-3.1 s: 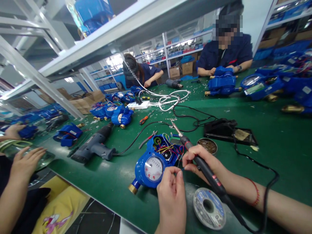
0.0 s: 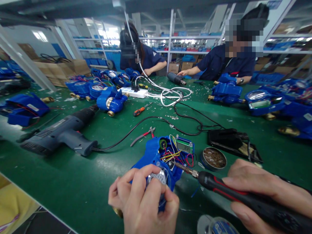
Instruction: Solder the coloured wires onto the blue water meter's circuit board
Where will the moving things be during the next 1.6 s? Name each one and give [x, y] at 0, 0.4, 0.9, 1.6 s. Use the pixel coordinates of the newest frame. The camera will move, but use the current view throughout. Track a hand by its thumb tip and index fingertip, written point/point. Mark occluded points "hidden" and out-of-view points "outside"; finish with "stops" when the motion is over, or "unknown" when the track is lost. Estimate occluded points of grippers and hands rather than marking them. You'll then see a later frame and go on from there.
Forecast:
right hand: [232, 203]/[228, 188] [229, 200]/[225, 184] [235, 201]/[231, 184] [230, 195]/[225, 182]

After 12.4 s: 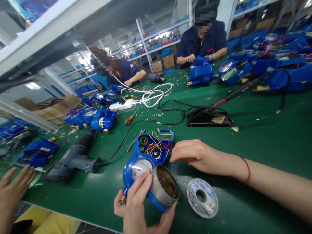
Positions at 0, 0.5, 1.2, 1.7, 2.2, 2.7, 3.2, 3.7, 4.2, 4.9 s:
round tin of brown flux: [164, 187] [165, 180] [166, 181] [166, 187] [166, 198] [166, 149] [161, 154] [158, 156] [150, 156] [146, 157]
left hand: [163, 195]/[149, 176] [163, 186]/[151, 169] [167, 187]/[152, 172] unknown
right hand: [178, 159]/[173, 167] [177, 162]/[174, 166] [176, 160]/[174, 165] [178, 166]/[179, 167] outside/[161, 169] [171, 163]/[161, 137] [170, 165]/[152, 143] [166, 169]/[150, 146] [148, 162]/[150, 147] [144, 164]/[146, 146]

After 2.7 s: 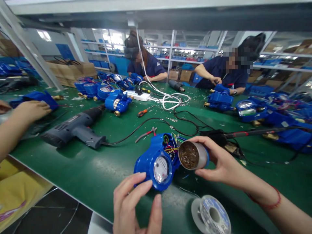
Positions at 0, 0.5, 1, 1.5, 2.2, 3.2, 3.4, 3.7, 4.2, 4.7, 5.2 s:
round tin of brown flux: [193, 155] [183, 158] [182, 159] [177, 156] [172, 156] [183, 152] [184, 152] [184, 152] [184, 153] [181, 155] [178, 157]
left hand: [151, 193]/[147, 183] [152, 182]/[141, 164] [153, 183]/[145, 166] [151, 184]/[145, 167] [153, 183]/[147, 165] [170, 154]/[174, 132] [171, 155]/[173, 130] [171, 153]/[167, 129] [172, 154]/[164, 126] [172, 153]/[163, 126] [172, 157]/[163, 128]
right hand: [195, 171]/[191, 142] [188, 172]/[178, 144] [187, 174]/[175, 146] [178, 161]/[175, 147] [174, 162]/[171, 145] [189, 164]/[184, 142] [189, 164]/[185, 142] [190, 165]/[185, 143] [190, 163]/[184, 143] [186, 164]/[179, 145] [183, 163]/[174, 147]

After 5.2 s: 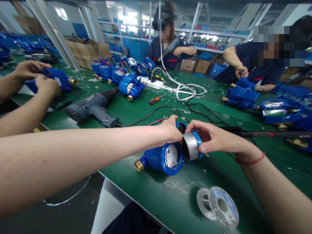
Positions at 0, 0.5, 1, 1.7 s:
left hand: [184, 145]/[177, 117] [185, 150]/[176, 121] [174, 145]/[169, 124] [174, 151]/[179, 151]
right hand: [199, 151]/[188, 136] [203, 142]/[190, 133] [198, 139]/[188, 135] [200, 132]/[190, 136]

